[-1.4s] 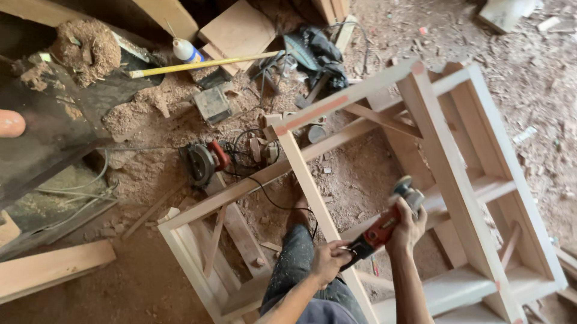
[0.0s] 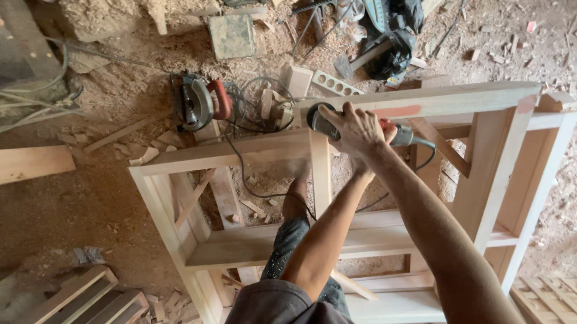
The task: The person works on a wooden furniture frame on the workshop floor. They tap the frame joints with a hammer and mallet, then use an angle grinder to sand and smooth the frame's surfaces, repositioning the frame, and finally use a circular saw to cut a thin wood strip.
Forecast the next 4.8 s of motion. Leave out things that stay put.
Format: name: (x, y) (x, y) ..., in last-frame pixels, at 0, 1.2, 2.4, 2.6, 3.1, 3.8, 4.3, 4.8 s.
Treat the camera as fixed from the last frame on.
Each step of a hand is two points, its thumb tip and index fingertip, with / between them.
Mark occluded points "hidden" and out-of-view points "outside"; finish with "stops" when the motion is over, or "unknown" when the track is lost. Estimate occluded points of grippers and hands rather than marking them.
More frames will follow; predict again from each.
red angle grinder: (365, 129) (364, 141) (474, 142) (492, 136) (540, 140) (517, 139) (510, 173) (479, 232)
left hand: (395, 123)/(363, 105) (400, 141)/(375, 122) (507, 161)/(486, 140) (526, 160)/(506, 140) (569, 150)/(547, 134) (522, 153)/(503, 137) (514, 182)/(497, 166) (485, 245)/(472, 228)
right hand: (326, 141)/(314, 99) (329, 142)/(332, 101) (448, 129)/(472, 97) (469, 124)/(495, 92) (518, 117)/(559, 87) (523, 116)/(558, 101) (516, 150)/(557, 137) (483, 213)/(519, 211)

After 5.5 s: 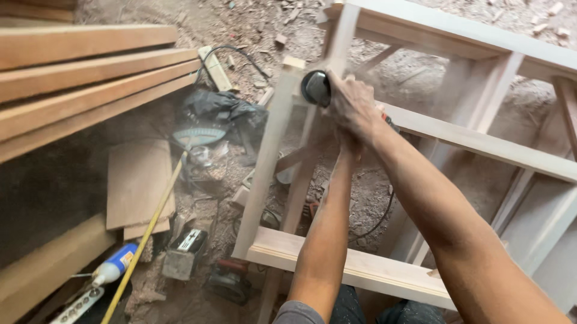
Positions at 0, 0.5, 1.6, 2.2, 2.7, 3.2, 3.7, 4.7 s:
red angle grinder: (347, 103) (299, 166) (358, 257) (550, 221) (534, 183) outside outside outside
left hand: (371, 101)/(357, 95) (323, 153)/(315, 147) (386, 262)/(362, 248) (551, 249)/(511, 211) (529, 180)/(523, 165) outside outside outside
right hand: (319, 106)/(323, 60) (268, 181)/(249, 151) (334, 267)/(334, 236) (566, 205)/outside (547, 174)/outside outside outside outside

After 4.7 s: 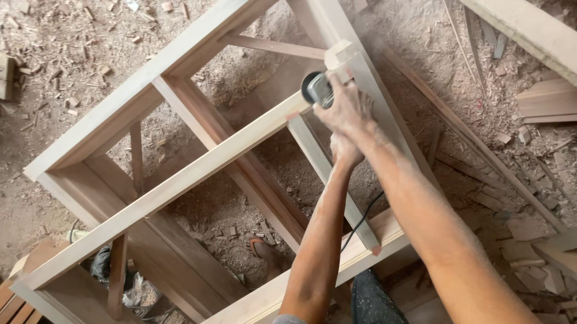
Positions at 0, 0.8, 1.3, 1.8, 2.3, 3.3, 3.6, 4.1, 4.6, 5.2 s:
red angle grinder: (341, 110) (339, 154) (370, 214) (397, 271) (392, 292) (416, 282) (442, 267) (449, 257) (422, 298) (485, 307)
small wooden frame with crossbar: (243, 225) (243, 225) (243, 225) (243, 225) (243, 225) (243, 225) (243, 225) (243, 225) (243, 225) (252, 211)
left hand: (374, 123)/(358, 112) (353, 147)/(344, 135) (382, 205)/(384, 192) (390, 264)/(402, 253) (384, 283)/(400, 276) (431, 288)/(423, 275) (460, 280)/(452, 263) (463, 283)/(460, 262) (386, 299)/(380, 278) (373, 199)/(347, 186)
right hand: (313, 106)/(323, 67) (306, 159)/(303, 119) (344, 216)/(343, 183) (376, 271)/(382, 240) (368, 288)/(379, 258) (399, 275)/(417, 246) (430, 256)/(459, 230) (436, 245)/(465, 222) (409, 287)/(431, 264) (489, 290)/(513, 291)

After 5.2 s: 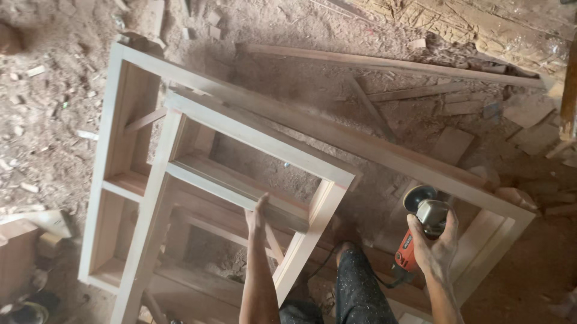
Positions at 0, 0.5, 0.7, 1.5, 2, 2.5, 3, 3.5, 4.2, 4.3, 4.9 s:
red angle grinder: (417, 238) (410, 226) (402, 213) (346, 235) (342, 183) (253, 131) (208, 106) (189, 115) (212, 101) (232, 109) (340, 167)
left hand: (268, 191)/(254, 190) (264, 185)/(256, 184) (264, 184)/(253, 185) (381, 235)/(361, 217) (363, 190)/(346, 171) (286, 134)/(275, 130) (230, 103)/(219, 105) (211, 108)/(206, 118) (235, 90)/(224, 99) (253, 97)/(241, 104) (368, 163)/(349, 153)
right hand: (411, 220)/(446, 208) (402, 211)/(432, 194) (388, 195)/(412, 177) (325, 231)/(330, 198) (322, 174)/(335, 141) (216, 122)/(228, 97) (169, 98)/(178, 74) (144, 119)/(151, 98) (172, 100)/(174, 73) (198, 109)/(200, 83) (314, 164)/(316, 131)

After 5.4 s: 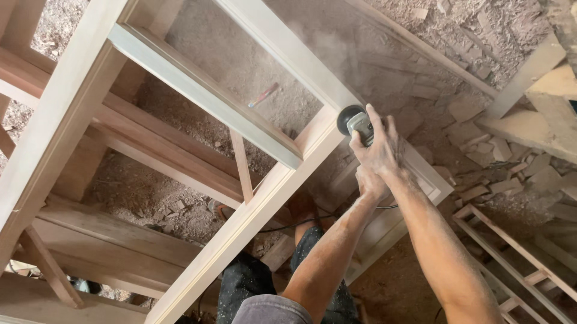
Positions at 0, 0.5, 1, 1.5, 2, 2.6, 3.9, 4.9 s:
red angle grinder: (371, 148) (333, 189) (275, 248) outside outside outside outside outside
left hand: (397, 155)/(377, 139) (357, 185)/(345, 171) (280, 236)/(287, 218) outside outside outside outside outside
right hand: (355, 138)/(369, 106) (312, 180)/(320, 147) (254, 245)/(256, 213) (139, 309)/(159, 278) (195, 285)/(203, 283) outside outside (255, 318)/(256, 292)

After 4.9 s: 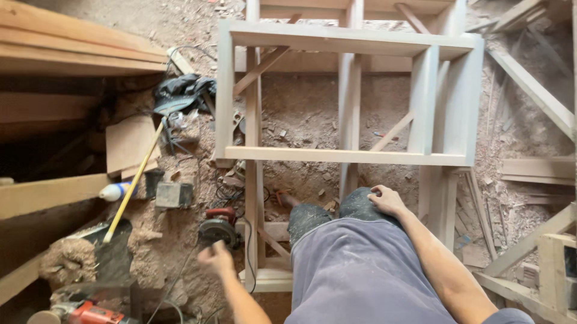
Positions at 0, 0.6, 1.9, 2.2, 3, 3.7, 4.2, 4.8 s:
small wooden frame with crossbar: (347, 97) (347, 97) (342, 104) (341, 107) (391, 96) (382, 138) (406, 153) (401, 153)
left hand: (218, 241)/(199, 255) (322, 211)/(317, 212) (315, 151)/(323, 145) (316, 150)/(323, 147) (306, 136)/(316, 123) (308, 189)/(321, 169) (333, 225)/(330, 199) (313, 212)/(308, 196)
right hand: (366, 195)/(371, 188) (434, 195)/(436, 191) (403, 172)/(395, 148) (403, 175)/(400, 157) (480, 151)/(462, 135) (474, 162)/(478, 162) (473, 176)/(487, 182) (474, 159)/(483, 162)

